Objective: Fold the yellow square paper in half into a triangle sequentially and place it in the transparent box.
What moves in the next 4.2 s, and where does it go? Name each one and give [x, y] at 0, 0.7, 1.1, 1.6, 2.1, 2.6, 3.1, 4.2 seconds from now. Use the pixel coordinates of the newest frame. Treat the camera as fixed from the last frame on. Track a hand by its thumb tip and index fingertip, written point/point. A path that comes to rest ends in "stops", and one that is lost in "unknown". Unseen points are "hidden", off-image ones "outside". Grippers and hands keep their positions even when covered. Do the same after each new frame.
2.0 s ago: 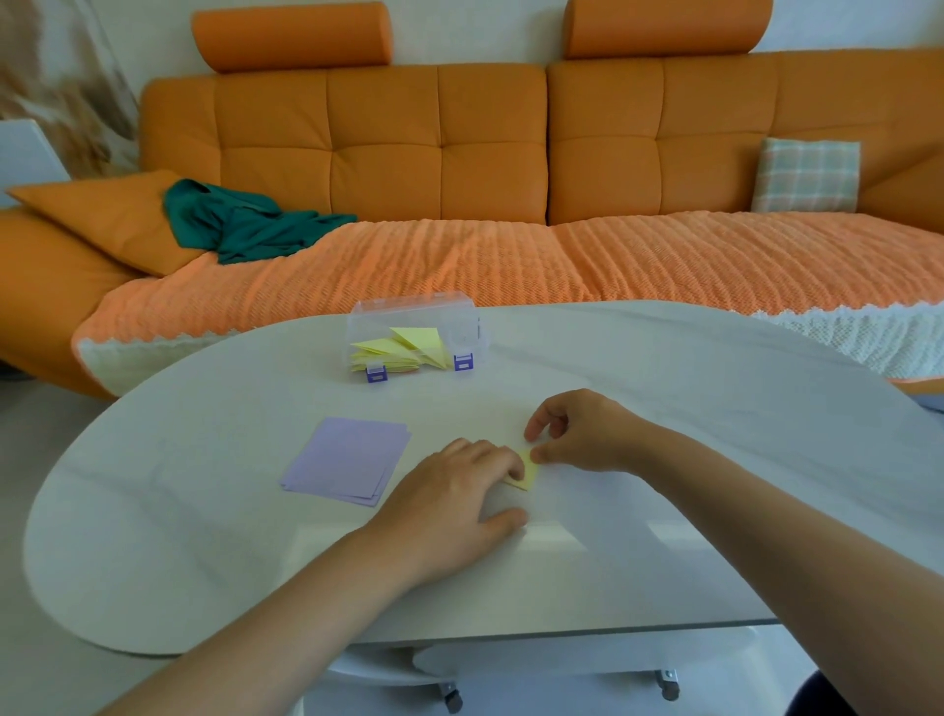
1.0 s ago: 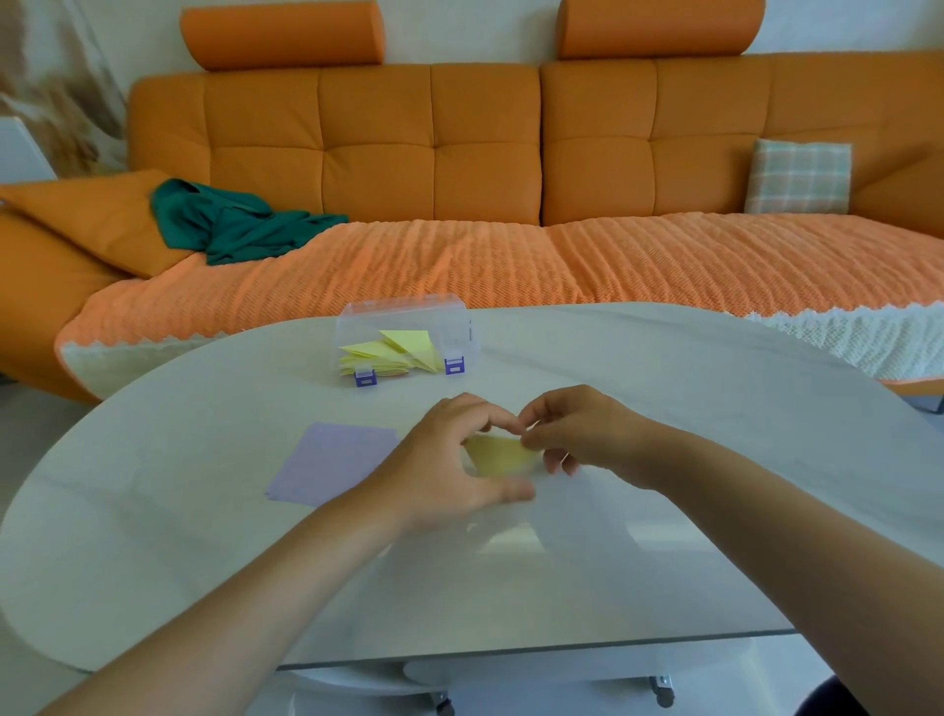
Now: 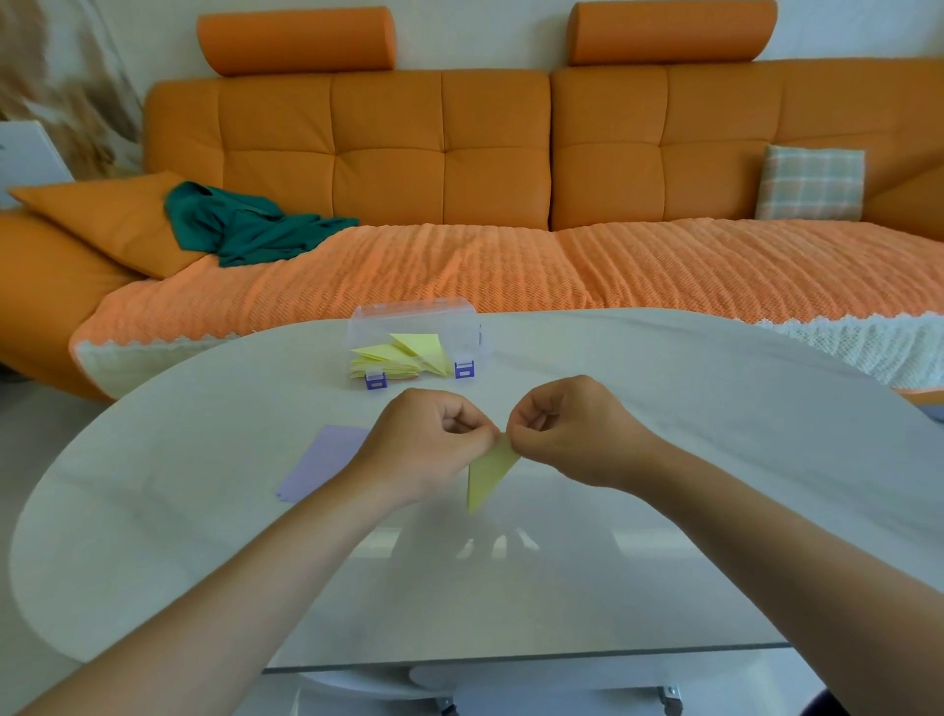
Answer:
yellow paper folded into a triangle: [488, 466] [473, 467] [499, 416] [490, 433] [518, 416] [486, 426] [448, 370] [385, 344]
transparent plastic box with purple latches: [416, 345] [416, 345] [416, 345] [416, 345] [416, 345] [416, 345] [402, 339] [413, 366]
left hand: [493, 430]/[495, 441] [487, 425]/[496, 434] [435, 402]/[445, 413] [476, 406]/[482, 415] [466, 429]/[472, 440] [461, 404]/[470, 411] [385, 371]/[393, 364] [339, 383]/[343, 356]
right hand: [514, 433]/[514, 443] [497, 426]/[504, 439] [536, 395]/[534, 407] [511, 413]/[505, 419] [529, 374]/[524, 391] [481, 389]/[483, 399] [461, 357]/[465, 370] [388, 335]/[396, 331]

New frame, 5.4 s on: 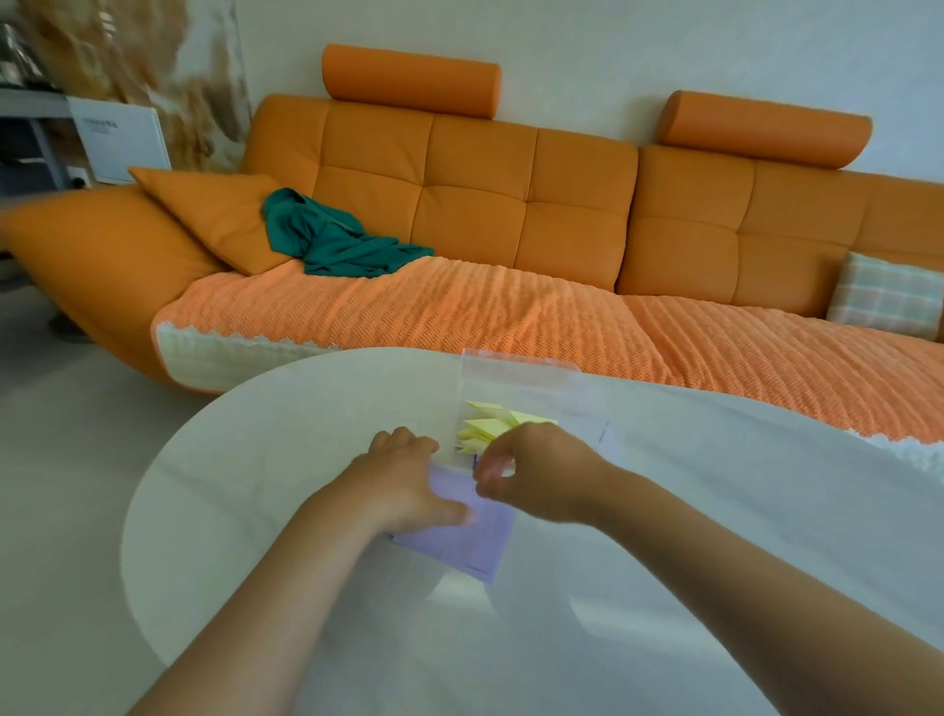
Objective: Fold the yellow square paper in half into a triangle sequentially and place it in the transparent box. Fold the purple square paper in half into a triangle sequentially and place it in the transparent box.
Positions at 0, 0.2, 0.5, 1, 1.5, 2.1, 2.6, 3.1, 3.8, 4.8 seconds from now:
purple square paper sheet: [465, 524] [462, 520] [466, 526] [470, 516] [544, 471] [668, 508] [705, 513] [713, 517] [708, 529] [677, 567]
left hand: [466, 509]/[434, 443] [468, 554]/[441, 464] [464, 553]/[441, 458] [434, 473]/[437, 462] [477, 425]/[488, 420] [589, 473]/[606, 476] [631, 486]/[633, 481] [637, 485]/[652, 482] [643, 494]/[655, 496] [651, 561]/[650, 559]
right hand: [481, 483]/[474, 479] [464, 530]/[480, 469] [478, 508]/[484, 488] [495, 474]/[508, 503] [605, 494]/[574, 408] [631, 505]/[639, 507] [654, 498]/[661, 465] [658, 495]/[656, 491] [660, 490]/[642, 493] [630, 517]/[632, 506]

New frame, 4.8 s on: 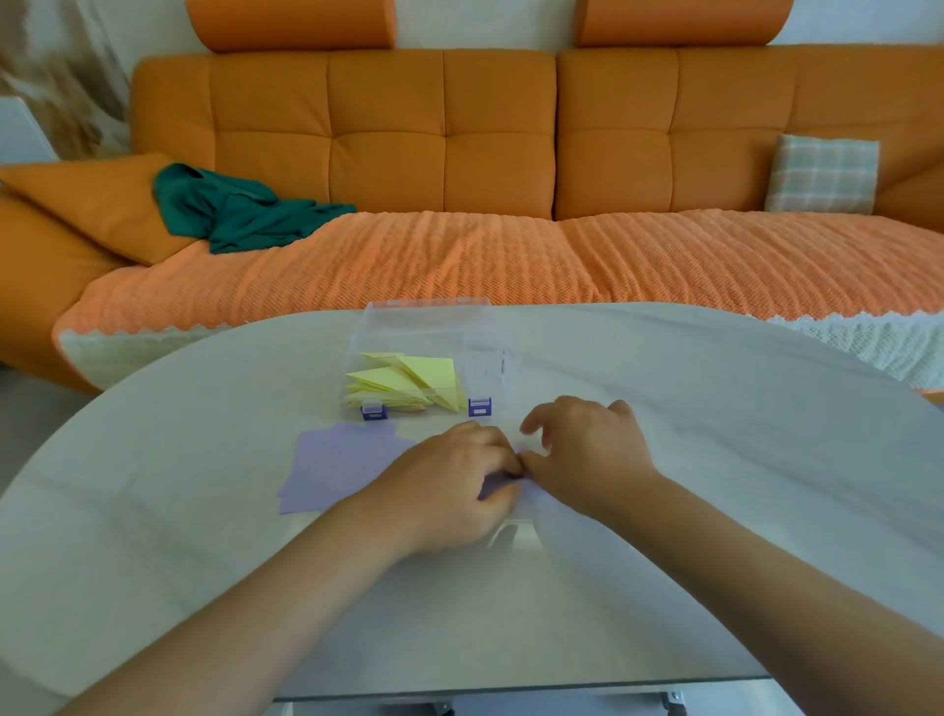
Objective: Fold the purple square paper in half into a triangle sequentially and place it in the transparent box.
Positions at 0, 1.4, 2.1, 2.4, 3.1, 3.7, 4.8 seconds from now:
left hand: [523, 477]/[530, 475] [532, 550]/[543, 494] [472, 520]/[459, 524] [443, 495]/[441, 503] [524, 533]/[512, 509] [512, 510]/[511, 500] [502, 460]/[502, 452]
right hand: [513, 438]/[520, 428] [557, 509]/[541, 505] [558, 514]/[538, 506] [557, 518]/[542, 510] [547, 507]/[523, 497] [592, 493]/[585, 503] [520, 471]/[515, 459]

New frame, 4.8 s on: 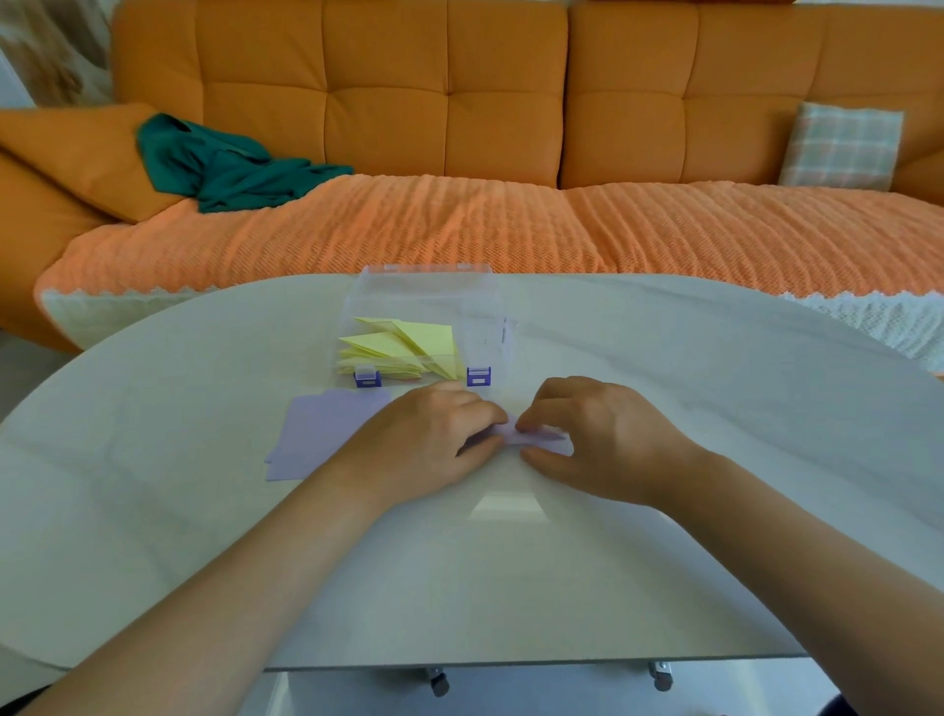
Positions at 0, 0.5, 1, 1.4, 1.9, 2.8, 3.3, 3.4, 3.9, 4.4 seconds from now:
purple square paper sheet: [515, 435] [507, 440] [497, 460] [469, 432] [486, 445] [490, 455] [477, 388] [482, 383] [495, 377] [498, 389]
left hand: [501, 430]/[501, 422] [494, 410]/[499, 418] [492, 419]/[491, 435] [453, 408]/[453, 422] [482, 402]/[482, 416] [498, 413]/[502, 419] [464, 380]/[482, 383] [469, 386]/[480, 389] [472, 385]/[499, 374] [490, 380]/[499, 377]
right hand: [519, 442]/[515, 430] [534, 399]/[530, 411] [510, 419]/[509, 428] [555, 391]/[554, 401] [499, 407]/[497, 416] [513, 411]/[510, 412] [515, 426]/[499, 392] [505, 410]/[503, 393] [517, 377]/[521, 390] [520, 385]/[509, 391]

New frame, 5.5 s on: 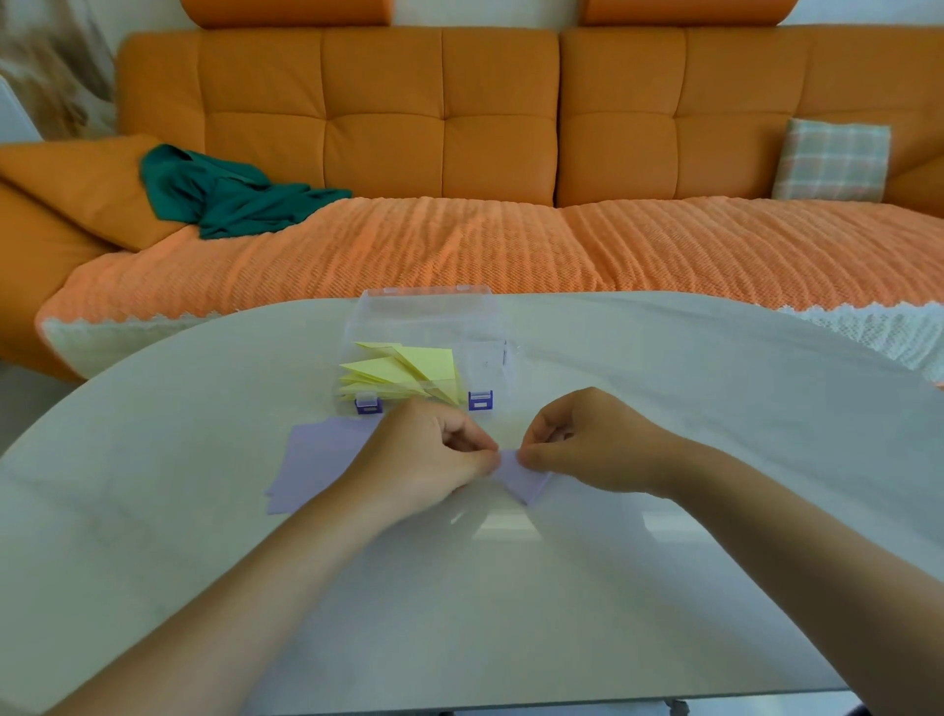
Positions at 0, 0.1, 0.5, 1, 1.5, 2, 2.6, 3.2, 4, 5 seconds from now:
purple square paper sheet: [521, 477] [519, 481] [518, 483] [517, 479] [530, 478] [533, 467] [538, 464] [541, 471] [536, 467] [502, 468]
left hand: [495, 457]/[496, 460] [495, 462]/[495, 465] [486, 468]/[506, 467] [450, 481]/[472, 487] [490, 490]/[531, 495] [507, 509]/[541, 491] [516, 515]/[539, 490] [534, 506]/[550, 482] [545, 533]/[541, 503] [513, 480]/[512, 449]
right hand: [522, 452]/[528, 463] [521, 460]/[526, 468] [506, 467]/[515, 458] [515, 463]/[520, 465] [516, 471]/[521, 468] [525, 473]/[526, 450] [560, 437]/[547, 441] [535, 464]/[543, 443] [581, 424]/[558, 437] [527, 479]/[532, 467]

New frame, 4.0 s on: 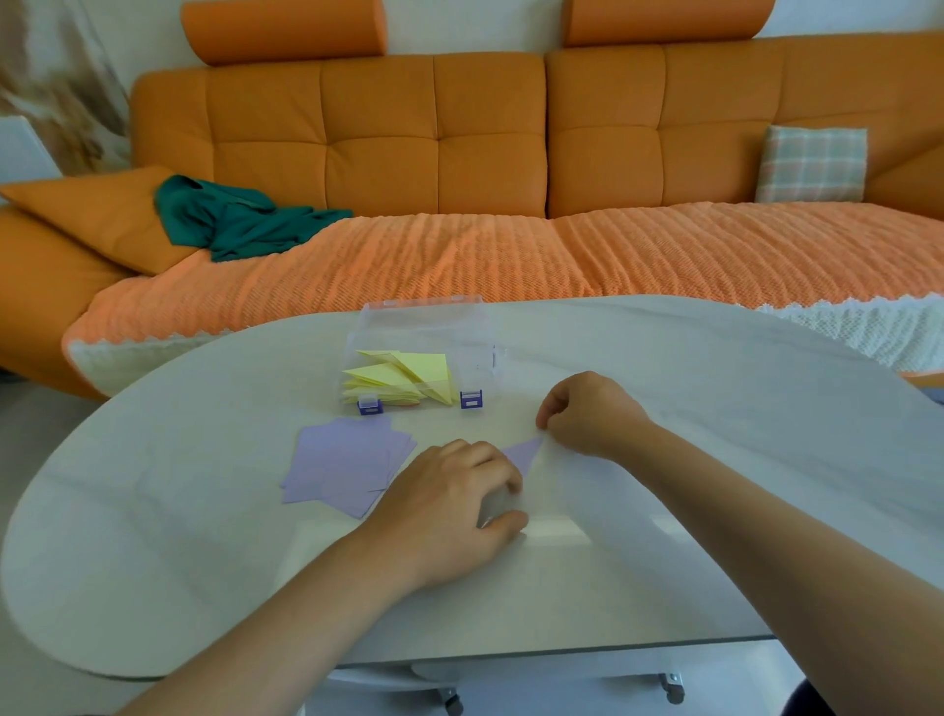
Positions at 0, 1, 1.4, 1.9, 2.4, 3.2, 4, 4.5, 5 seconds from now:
purple square paper sheet: [521, 455] [490, 456] [487, 432] [491, 448] [476, 431] [481, 450] [495, 438] [514, 418] [489, 419]
left hand: [526, 509]/[524, 485] [500, 466]/[498, 439] [476, 423]/[490, 415] [475, 416]/[485, 428] [462, 405]/[470, 411] [481, 420]/[493, 424] [480, 408]/[492, 421] [469, 428]/[479, 439] [469, 403]/[472, 413]
right hand: [562, 416]/[541, 428] [513, 466]/[516, 454] [498, 437]/[497, 422] [504, 414]/[500, 429] [523, 405]/[521, 423] [494, 414]/[497, 427] [501, 403]/[496, 415] [519, 380]/[512, 396] [485, 382]/[478, 393]

